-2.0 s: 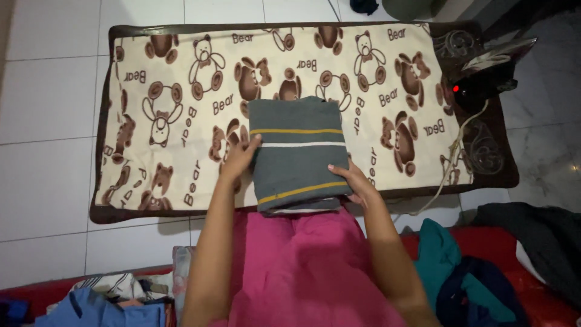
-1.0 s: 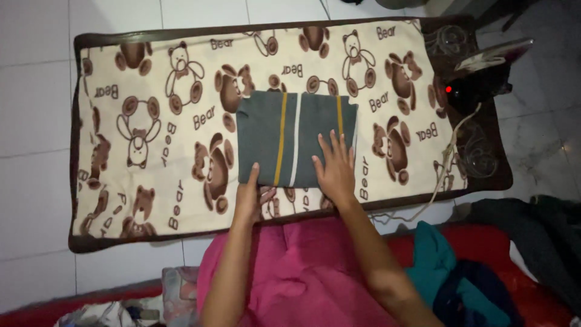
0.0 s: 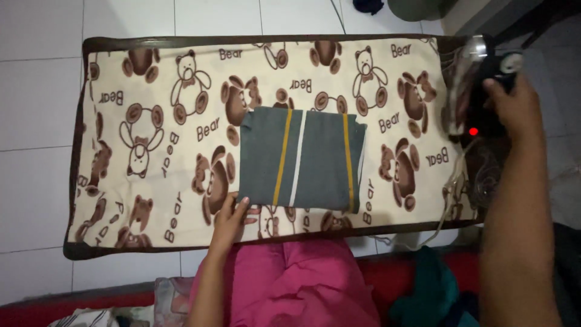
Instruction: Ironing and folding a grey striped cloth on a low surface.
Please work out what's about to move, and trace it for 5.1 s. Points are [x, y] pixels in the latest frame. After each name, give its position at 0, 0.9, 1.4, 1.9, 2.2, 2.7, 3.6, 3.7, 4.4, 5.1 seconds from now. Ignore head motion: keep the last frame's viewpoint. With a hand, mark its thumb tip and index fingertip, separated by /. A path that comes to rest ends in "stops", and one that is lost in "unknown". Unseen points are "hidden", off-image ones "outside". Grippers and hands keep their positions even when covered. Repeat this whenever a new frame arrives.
black electric iron: [481, 89] [272, 211] [340, 200] [282, 176] [281, 150] [347, 156] [316, 229] [334, 218] [393, 161] [464, 167]
left hand: [247, 200]/[247, 193] [199, 213]/[204, 210] [250, 202]/[242, 193] [248, 202]/[247, 196] [248, 202]/[247, 195] [247, 203]/[248, 198] [227, 218]/[233, 214] [251, 214]/[260, 211] [282, 181]/[281, 176] [337, 209]/[345, 182]
right hand: [486, 86]/[507, 76] [276, 199]/[286, 179] [336, 182]/[356, 159] [277, 167]/[292, 146] [275, 141]/[289, 120] [340, 136]/[365, 126] [301, 203]/[321, 182] [322, 189]/[344, 171] [392, 135]/[420, 111] [466, 136]/[480, 147]

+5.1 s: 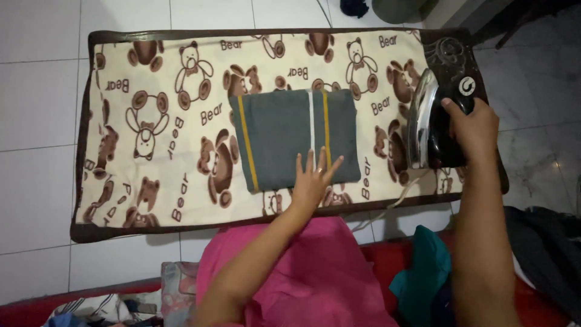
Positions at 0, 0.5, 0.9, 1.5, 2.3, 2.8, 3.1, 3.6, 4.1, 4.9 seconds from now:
black electric iron: [440, 123] [339, 164] [337, 119] [370, 141] [296, 120] [286, 145] [274, 122] [303, 114] [366, 124] [274, 130]
left hand: [330, 180]/[337, 152] [281, 158]/[273, 138] [280, 159]/[276, 140] [274, 171]/[249, 149] [255, 193]/[256, 190] [252, 193]/[253, 186] [252, 193]/[253, 187] [250, 193]/[250, 186] [247, 197]/[251, 191] [249, 196]/[249, 193]
right hand: [443, 102]/[456, 112] [333, 152]/[354, 140] [327, 105]/[353, 96] [357, 124]/[373, 120] [282, 127]/[294, 108] [275, 145]/[281, 121] [262, 130]/[274, 109] [291, 99]/[309, 90] [354, 104]/[377, 108] [261, 134]/[273, 114]

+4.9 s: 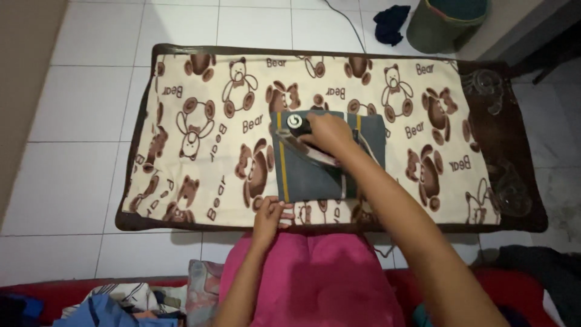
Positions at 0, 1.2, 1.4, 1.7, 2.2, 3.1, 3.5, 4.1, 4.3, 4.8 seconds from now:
folded grey striped cloth: [328, 162] [328, 162] [328, 162] [328, 162] [328, 162] [328, 162] [328, 162] [306, 148] [259, 179] [225, 192]
black electric iron: [313, 141] [550, 122] [549, 113] [540, 111] [528, 122] [524, 122] [497, 129] [497, 129] [497, 129] hidden
left hand: [282, 202]/[281, 199] [371, 168]/[368, 145] [368, 168]/[367, 145] [367, 168]/[365, 145] [366, 168]/[364, 145] [366, 198]/[367, 159] [353, 188]/[363, 159] [259, 165]/[250, 142] [202, 183]/[201, 175] [181, 221]/[157, 211]
right hand: [300, 143]/[313, 126] [538, 126]/[559, 122] [529, 120]/[562, 116] [514, 119]/[552, 118] [502, 135]/[520, 133] [502, 135]/[535, 138] [505, 162]/[510, 167] [351, 172]/[341, 164] [309, 179]/[308, 173] [256, 207]/[254, 182]

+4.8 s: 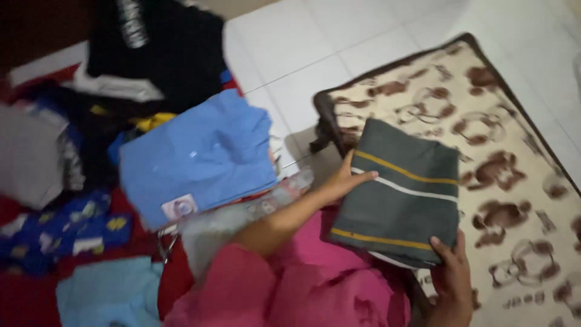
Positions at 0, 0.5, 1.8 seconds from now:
folded grey striped cloth: [400, 193] [276, 159] outside
left hand: [375, 175]/[363, 148] [234, 148]/[221, 126] outside
right hand: [432, 238]/[443, 221] [320, 204]/[335, 168] [289, 210]/[285, 201]

